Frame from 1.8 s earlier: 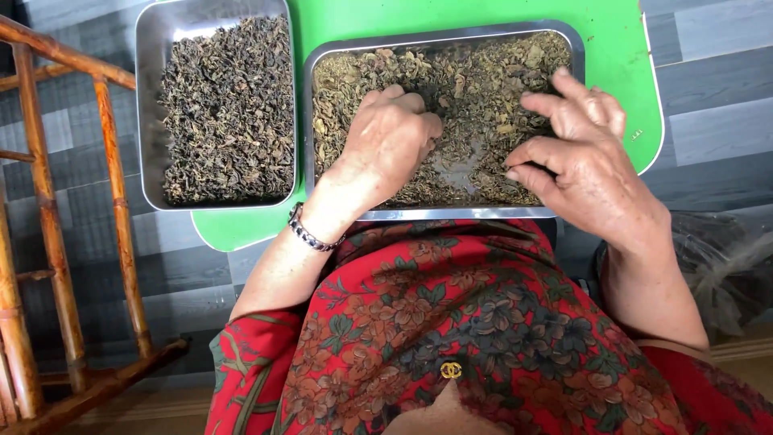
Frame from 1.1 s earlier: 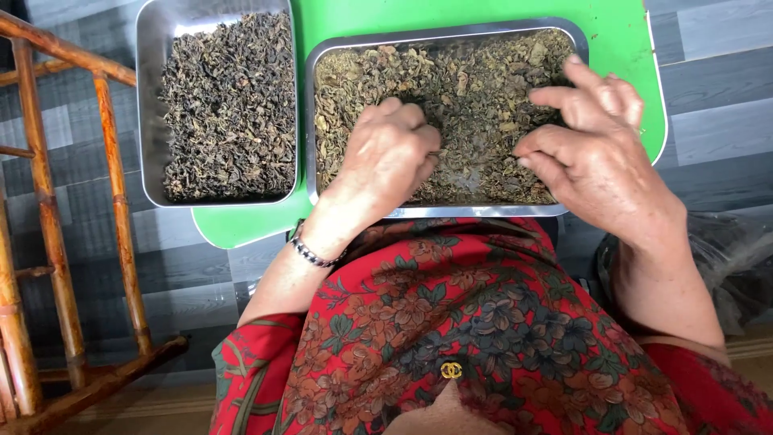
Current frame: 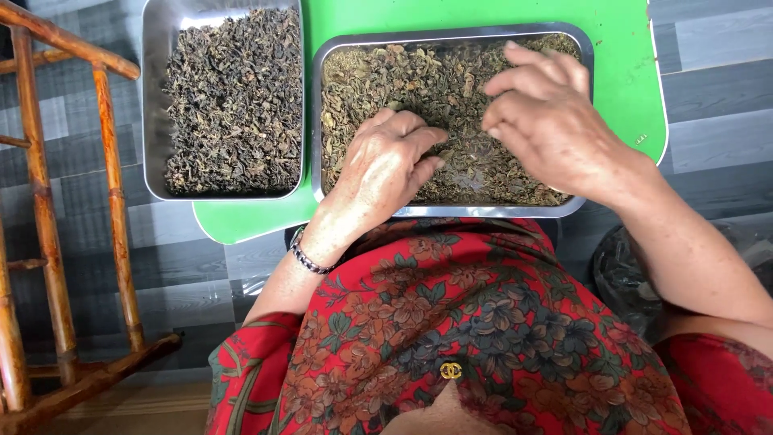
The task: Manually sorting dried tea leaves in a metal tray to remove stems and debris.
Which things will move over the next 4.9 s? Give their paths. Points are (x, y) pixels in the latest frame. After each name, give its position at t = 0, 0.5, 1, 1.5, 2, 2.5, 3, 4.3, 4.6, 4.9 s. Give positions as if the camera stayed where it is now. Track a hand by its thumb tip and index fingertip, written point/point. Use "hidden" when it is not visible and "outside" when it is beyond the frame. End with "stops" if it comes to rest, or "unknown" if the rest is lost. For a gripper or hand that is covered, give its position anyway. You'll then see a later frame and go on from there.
small dried tea leaf piece: hidden (489, 147) (422, 130) hidden hidden hidden hidden hidden hidden hidden
left hand: (441, 162)/(443, 133) (488, 166)/(491, 154) (422, 128)/(418, 140) (408, 143)/(398, 148) (406, 154)/(402, 147) (412, 157)/(408, 149) (426, 151)/(428, 136) (208, 107)/(203, 101) (255, 93)/(253, 98) (412, 126)/(413, 133)
right hand: (494, 136)/(489, 129) (497, 143)/(490, 140) (527, 116)/(525, 120) (486, 134)/(481, 142) (475, 118)/(476, 125) (473, 111)/(475, 125) (473, 129)/(467, 126) (486, 133)/(498, 111) (473, 156)/(478, 157) (476, 162)/(491, 156)

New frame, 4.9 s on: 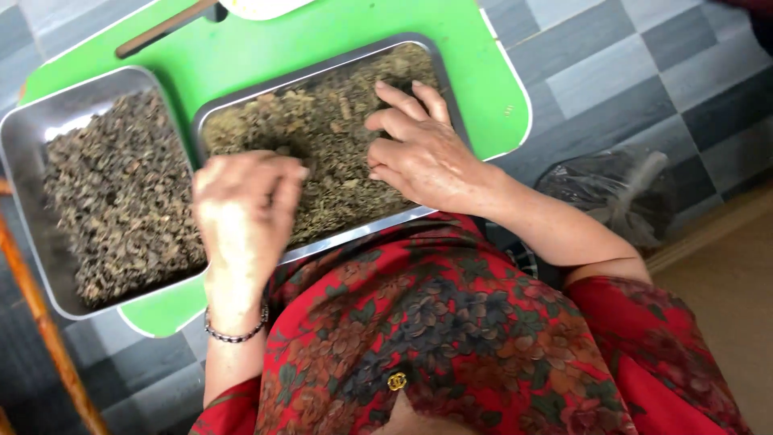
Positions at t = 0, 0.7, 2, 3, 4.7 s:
left hand: (294, 165)/(296, 172) (341, 183)/(332, 177) (384, 148)/(384, 139) (347, 162)/(352, 159) (348, 164)/(349, 152)
right hand: (374, 174)/(383, 166) (404, 141)/(412, 131) (431, 114)/(434, 103) (430, 110)/(433, 99) (382, 149)/(379, 151)

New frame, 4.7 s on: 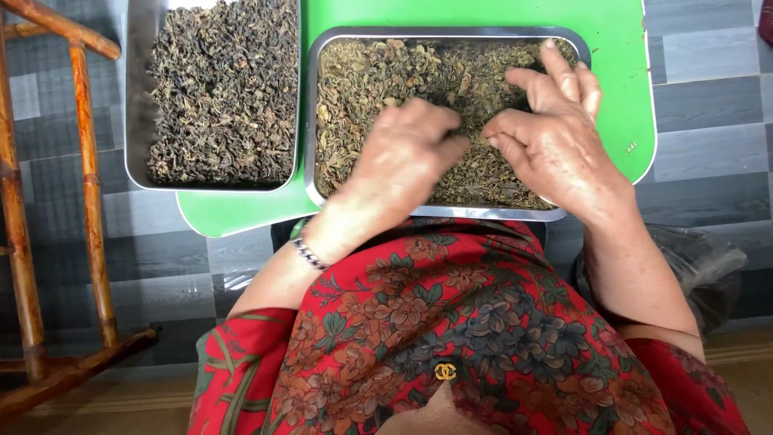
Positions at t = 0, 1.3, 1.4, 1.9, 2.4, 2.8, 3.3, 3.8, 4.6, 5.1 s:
left hand: (463, 143)/(460, 131) (481, 124)/(476, 123) (509, 151)/(519, 122) (462, 98)/(462, 105) (473, 137)/(470, 130) (476, 166)/(466, 163) (456, 165)/(464, 157) (450, 160)/(448, 160) (404, 133)/(409, 128) (444, 119)/(449, 123)
right hand: (494, 141)/(493, 142) (561, 141)/(562, 128) (560, 141)/(560, 128) (563, 143)/(566, 129) (562, 146)/(562, 135) (544, 146)/(545, 134) (522, 156)/(519, 152) (563, 106)/(560, 100) (531, 109)/(529, 107) (529, 126)/(525, 117)

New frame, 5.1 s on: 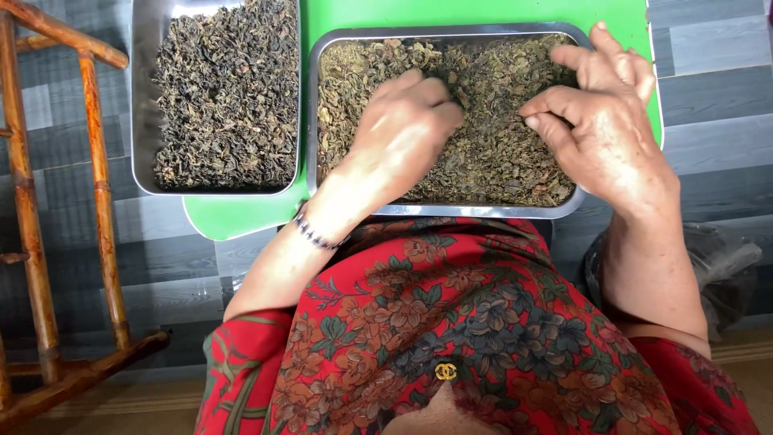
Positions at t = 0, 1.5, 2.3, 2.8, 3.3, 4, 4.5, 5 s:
left hand: (442, 117)/(447, 121) (458, 156)/(454, 152) (441, 124)/(440, 130) (419, 126)/(429, 108) (232, 123)/(232, 101) (155, 140)/(144, 129) (251, 123)/(240, 104) (228, 137)/(261, 127)
right hand: (529, 122)/(524, 112) (518, 128)/(503, 106) (513, 147)/(505, 136) (520, 144)/(514, 133) (529, 158)/(529, 144) (475, 170)/(473, 155) (511, 161)/(510, 138) (603, 136)/(570, 142)

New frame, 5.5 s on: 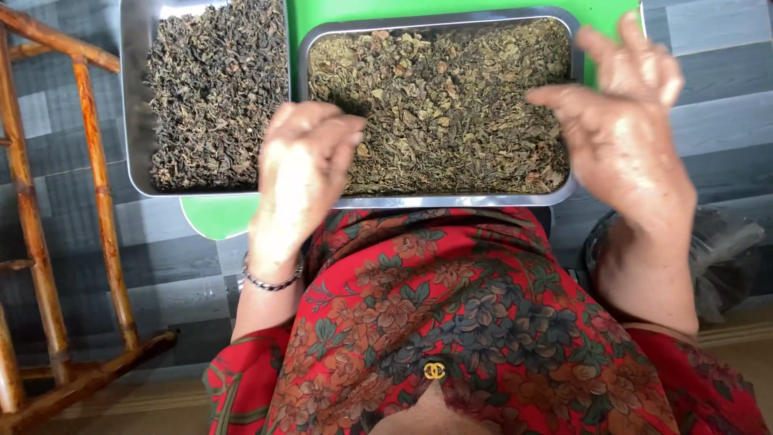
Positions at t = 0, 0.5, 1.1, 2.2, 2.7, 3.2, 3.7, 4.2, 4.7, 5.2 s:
left hand: (358, 132)/(363, 123) (513, 160)/(506, 141) (507, 150)/(497, 151) (481, 150)/(476, 146) (467, 90)/(470, 99) (476, 114)/(470, 109) (461, 117)/(468, 109) (411, 100)/(414, 87) (443, 135)/(439, 130) (414, 149)/(425, 145)
right hand: (555, 109)/(528, 100) (551, 138)/(549, 118) (555, 126)/(555, 113) (545, 121)/(548, 105) (551, 114)/(554, 104) (548, 115)/(550, 105) (547, 114)/(550, 108) (545, 114)/(549, 105) (546, 117)/(548, 107) (505, 136)/(510, 133)

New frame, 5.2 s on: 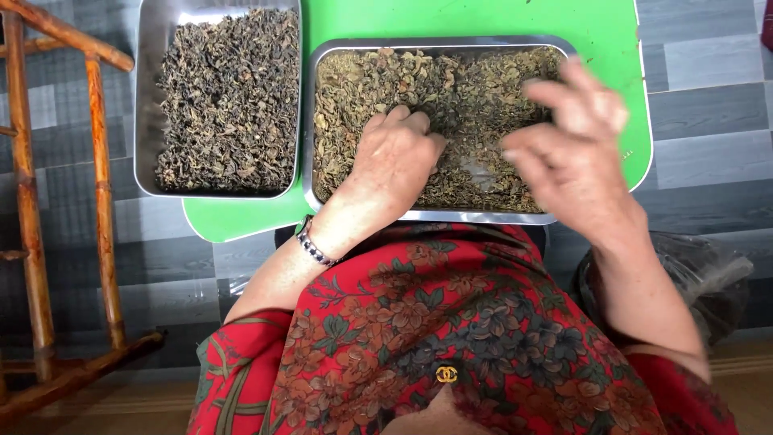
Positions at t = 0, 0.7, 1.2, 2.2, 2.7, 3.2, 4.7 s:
dark dried tea leaf with stem: hidden hidden hidden (492, 115) (488, 128) (416, 105) hidden
left hand: (415, 159)/(425, 156) (422, 165)/(419, 165) (424, 168)/(419, 167) (463, 145)/(462, 114) (481, 141)/(476, 132) (407, 113)/(395, 127) (481, 131)/(481, 152)
right hand: (503, 151)/(508, 148) (461, 148)/(463, 161) (457, 152)/(465, 163) (497, 118)/(492, 117) (492, 133)/(481, 130) (484, 153)/(473, 157) (530, 117)/(521, 113)

